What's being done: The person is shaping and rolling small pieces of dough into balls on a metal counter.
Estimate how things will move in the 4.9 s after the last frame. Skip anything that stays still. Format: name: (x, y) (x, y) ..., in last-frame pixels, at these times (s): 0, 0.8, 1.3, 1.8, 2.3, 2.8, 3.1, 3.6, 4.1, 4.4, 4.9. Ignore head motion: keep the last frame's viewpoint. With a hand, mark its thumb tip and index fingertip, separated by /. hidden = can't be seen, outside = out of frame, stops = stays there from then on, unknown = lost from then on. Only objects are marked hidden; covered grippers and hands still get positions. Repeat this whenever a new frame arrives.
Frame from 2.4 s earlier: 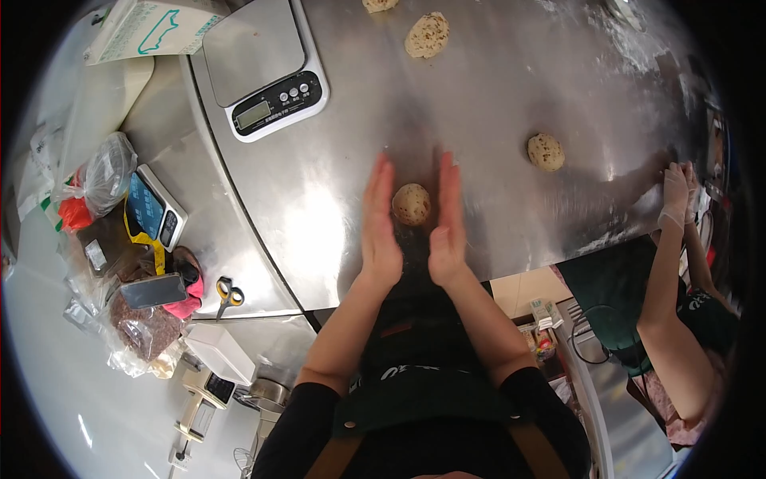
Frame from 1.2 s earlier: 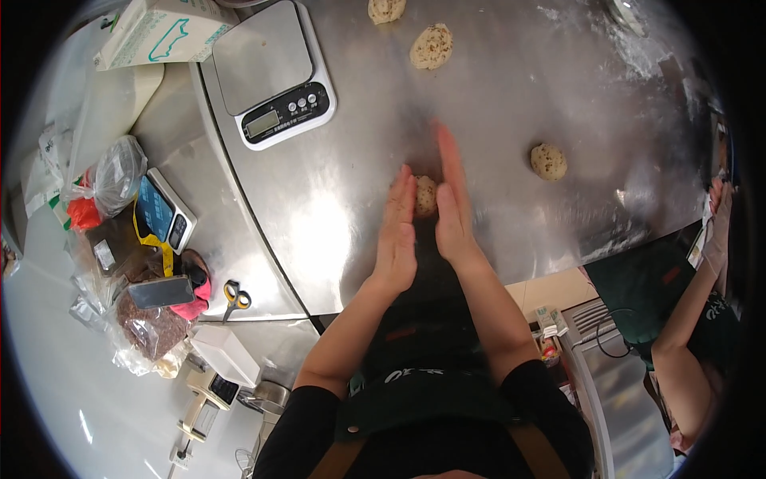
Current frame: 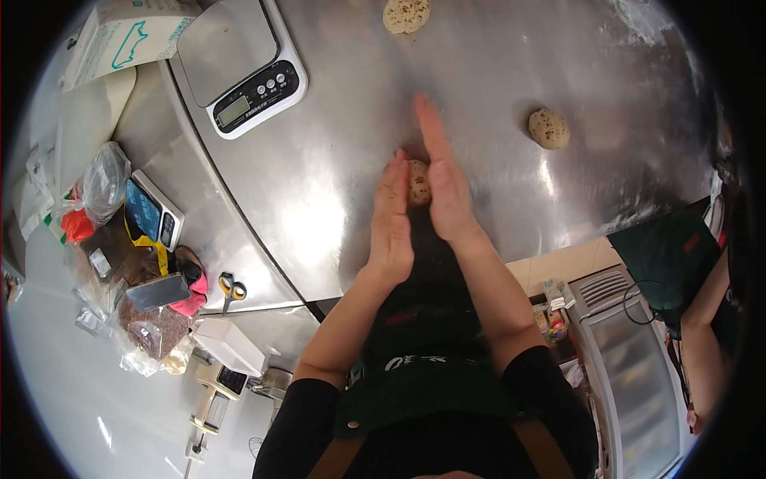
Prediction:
speckled dough ball: (416, 183) (416, 192) (418, 192) (418, 195) (422, 196) (428, 196) (423, 196) (431, 198) (430, 198) stops
left hand: (396, 205)/(400, 148) (406, 215)/(403, 162) (417, 222)/(409, 164) (421, 217)/(417, 158) (414, 223)/(409, 173) (430, 228)/(421, 165) (416, 221)/(412, 165) (426, 229)/(416, 169) (400, 215)/(403, 160) (406, 211)/(412, 163) (396, 224)/(407, 168)
right hand: (436, 168)/(431, 110) (442, 172)/(445, 117) (427, 207)/(438, 146) (434, 217)/(448, 154) (441, 205)/(452, 142) (434, 202)/(449, 135) (432, 193)/(442, 127) (431, 216)/(445, 147) (455, 225)/(464, 155) (432, 224)/(449, 154) (437, 207)/(451, 134)

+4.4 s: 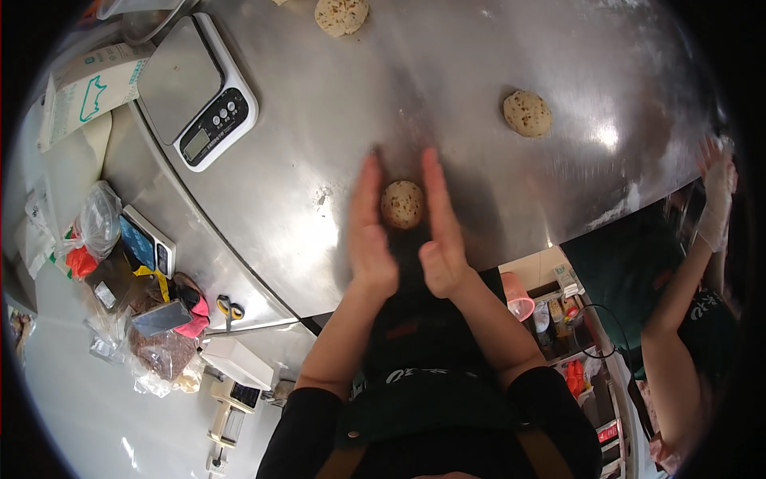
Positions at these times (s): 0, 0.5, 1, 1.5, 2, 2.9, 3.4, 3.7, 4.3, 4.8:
speckled dough ball: (402, 205) (402, 201) (397, 188) (400, 185) (466, 88) (475, 68) stops
speckled dough ball: (342, 13) (342, 13) (342, 13) (342, 13) (342, 13) (344, 26) (401, 179) (399, 172) (392, 160) (398, 164)
left hand: (379, 224)/(386, 169) (369, 239)/(379, 177) (342, 195)/(360, 139) (411, 200)/(407, 159) (468, 109)/(460, 58) (363, 37)/(330, 5) (403, 208)/(376, 170) (406, 223)/(399, 181) (404, 202)/(392, 156) unknown
right hand: (409, 236)/(422, 157) (407, 219)/(420, 135) (446, 209)/(462, 140) (478, 227)/(483, 201) (477, 208)/(474, 191) (478, 203)/(472, 188) (430, 225)/(423, 190) (428, 215)/(409, 177) (415, 195)/(395, 150) (417, 221)/(399, 178)

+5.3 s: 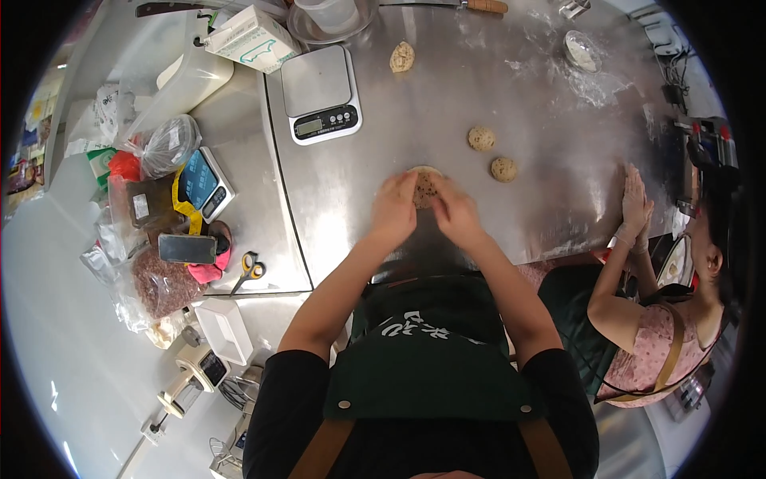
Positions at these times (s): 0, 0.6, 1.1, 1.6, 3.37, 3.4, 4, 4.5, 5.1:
speckled dough ball: (425, 187) (421, 199) (415, 201) (416, 207) hidden hidden (427, 198) (423, 198) (417, 206)
left hand: (412, 203)/(413, 170) (412, 193)/(409, 182) (415, 199)/(416, 185) (412, 209)/(411, 195) (405, 215)/(412, 192) (405, 216)/(412, 194) (417, 200)/(422, 183) (409, 195)/(405, 173) (414, 212)/(423, 196)
right hand: (433, 198)/(433, 174) (432, 187)/(434, 182) (421, 166)/(423, 163) (420, 160)/(419, 154) (412, 169)/(418, 153) (415, 169)/(421, 152) (442, 207)/(440, 202) (444, 189)/(445, 178) (433, 164)/(432, 154)

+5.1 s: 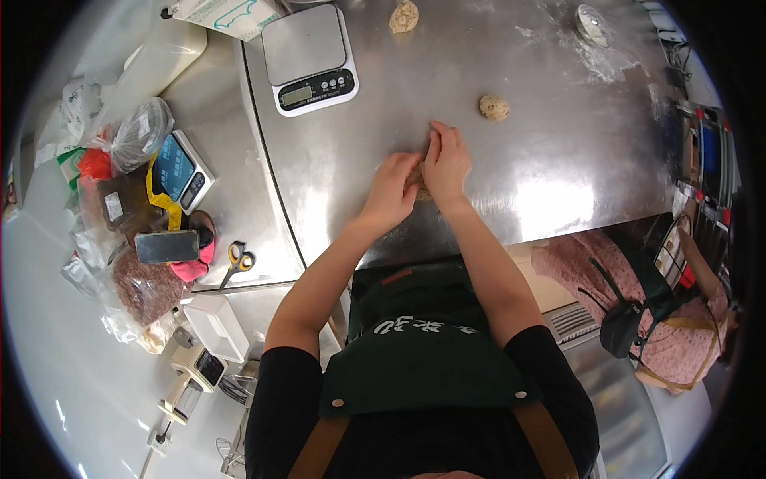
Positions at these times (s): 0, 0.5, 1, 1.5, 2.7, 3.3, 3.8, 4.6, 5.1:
speckled dough ball: (419, 181) (420, 188) (421, 182) (419, 167) (430, 175) (438, 186) (443, 191) (441, 178) (443, 188)
left hand: (416, 188)/(425, 170) (406, 190)/(419, 171) (416, 197)/(404, 172) (402, 174)/(399, 158) (413, 198)/(412, 167) (418, 209)/(421, 171) (422, 221)/(430, 180) (425, 216)/(427, 173) (429, 223)/(433, 181)
right hand: (434, 135)/(433, 124) (432, 132)/(431, 124) (444, 147)/(440, 133) (435, 137)/(436, 121) (448, 147)/(454, 132) (457, 163)/(464, 149) (466, 170)/(471, 156) (463, 153)/(470, 141) (467, 164)/(471, 150)

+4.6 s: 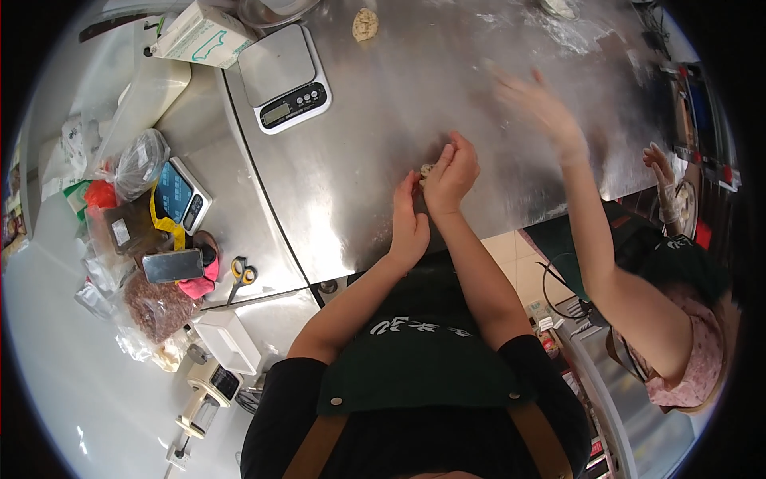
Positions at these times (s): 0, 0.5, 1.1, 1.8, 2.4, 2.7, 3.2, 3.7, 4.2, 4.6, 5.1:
speckled dough ball: (427, 174) (431, 183) (431, 189) (424, 174) (424, 174) (430, 183) (431, 188) (441, 192) (442, 200) (431, 178) (434, 186)
left hand: (417, 213)/(413, 171) (421, 220)/(420, 178) (420, 223)/(422, 182) (416, 203)/(406, 160) (413, 186)/(410, 152) (418, 214)/(419, 173) (422, 223)/(421, 182) (425, 219)/(432, 179) (424, 219)/(433, 181) (423, 213)/(420, 170) (424, 217)/(423, 173)
right hand: (446, 146)/(452, 133) (451, 157)/(454, 143) (452, 172)/(453, 158) (452, 147)/(454, 132) (440, 150)/(442, 134) (444, 157)/(449, 141) (447, 163)/(453, 147) (460, 168)/(463, 155) (462, 177)/(467, 162) (453, 149)/(459, 135) (459, 159)/(461, 146)

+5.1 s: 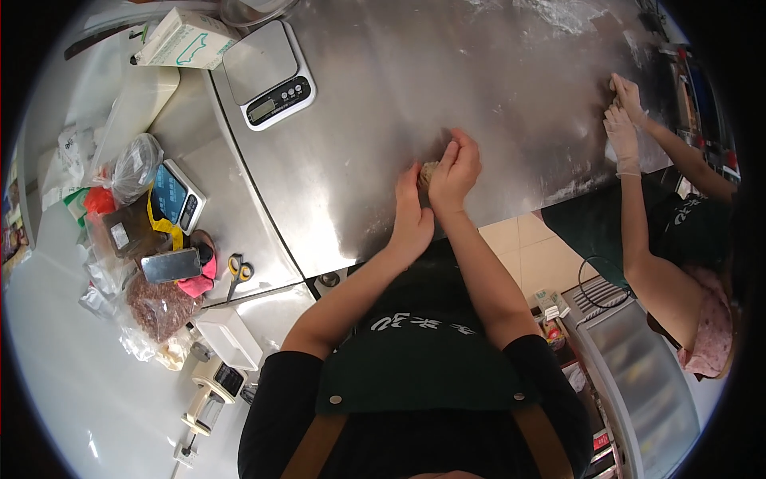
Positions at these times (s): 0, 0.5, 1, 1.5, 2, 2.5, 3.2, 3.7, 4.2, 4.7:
speckled dough ball: (427, 176) (431, 183) (431, 189) (433, 199) (435, 209) (388, 160) (397, 169) (402, 177) (407, 189) (414, 198)
left hand: (418, 208)/(415, 163) (416, 212)/(418, 168) (417, 212)/(422, 173) (420, 219)/(429, 178) (422, 234)/(426, 193) (392, 194)/(378, 155) (398, 206)/(383, 166) (403, 217)/(384, 176) (408, 229)/(395, 185) (407, 233)/(402, 189)
right hand: (451, 147)/(454, 134) (449, 162)/(450, 148) (448, 164)/(450, 150) (452, 171)/(453, 159) (453, 211)/(447, 193) (401, 129)/(399, 114) (409, 137)/(410, 119) (419, 149)/(420, 131) (427, 159)/(430, 142) (429, 171)/(432, 154)

